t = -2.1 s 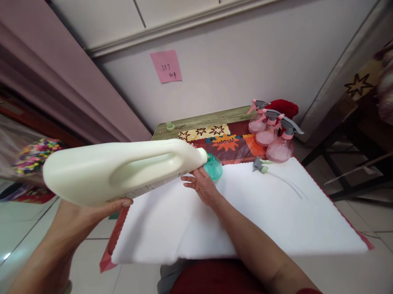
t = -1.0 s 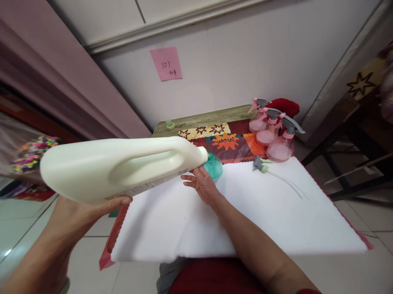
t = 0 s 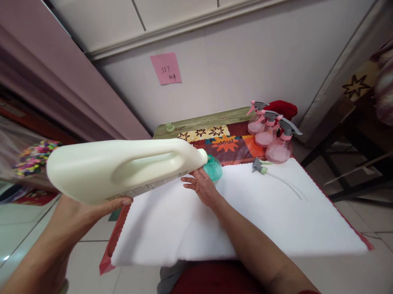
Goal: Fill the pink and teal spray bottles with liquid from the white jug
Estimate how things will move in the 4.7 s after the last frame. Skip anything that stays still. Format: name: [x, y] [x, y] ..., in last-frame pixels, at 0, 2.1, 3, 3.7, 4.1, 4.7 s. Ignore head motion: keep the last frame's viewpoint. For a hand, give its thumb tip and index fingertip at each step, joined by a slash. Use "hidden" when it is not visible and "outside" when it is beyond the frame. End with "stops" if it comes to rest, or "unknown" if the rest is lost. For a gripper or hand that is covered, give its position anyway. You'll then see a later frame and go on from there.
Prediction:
white plastic jug: [127, 171] [128, 164] [129, 164] [128, 162] [129, 161] [129, 157]

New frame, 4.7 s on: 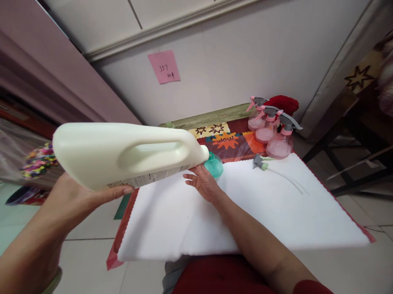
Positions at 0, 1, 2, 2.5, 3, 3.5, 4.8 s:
white plastic jug: [130, 156] [132, 150] hidden hidden [147, 148] [155, 164] [161, 170]
right hand: [197, 164]/[191, 163] [196, 165]/[190, 166] [185, 176]/[180, 171] [186, 175]/[181, 170] [186, 168]/[184, 159] [149, 170]/[163, 141] [255, 167]/[257, 161]

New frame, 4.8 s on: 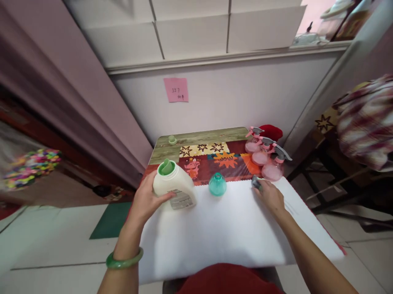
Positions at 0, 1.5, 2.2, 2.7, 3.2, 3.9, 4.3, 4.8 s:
white plastic jug: [174, 186] [148, 183] stops
teal spray bottle: [217, 185] [217, 185] [218, 184] [217, 185] [215, 195] [213, 200] [214, 195] [212, 197]
grey and green spray head with tube: [257, 183] [262, 181] [236, 143] [219, 164] [229, 155] stops
left hand: [175, 191]/[162, 170] [167, 199]/[138, 193] [226, 193]/[211, 178] [225, 193]/[212, 179] [210, 204]/[207, 187] [197, 189]/[227, 206] [210, 202]/[206, 187] [215, 213]/[204, 187]
right hand: [255, 187]/[257, 181] [261, 184]/[263, 183] [232, 156]/[230, 156] [218, 173]/[218, 171] [230, 168]/[220, 165] [230, 168]/[216, 168] [225, 165]/[219, 163] [217, 173]/[223, 168]

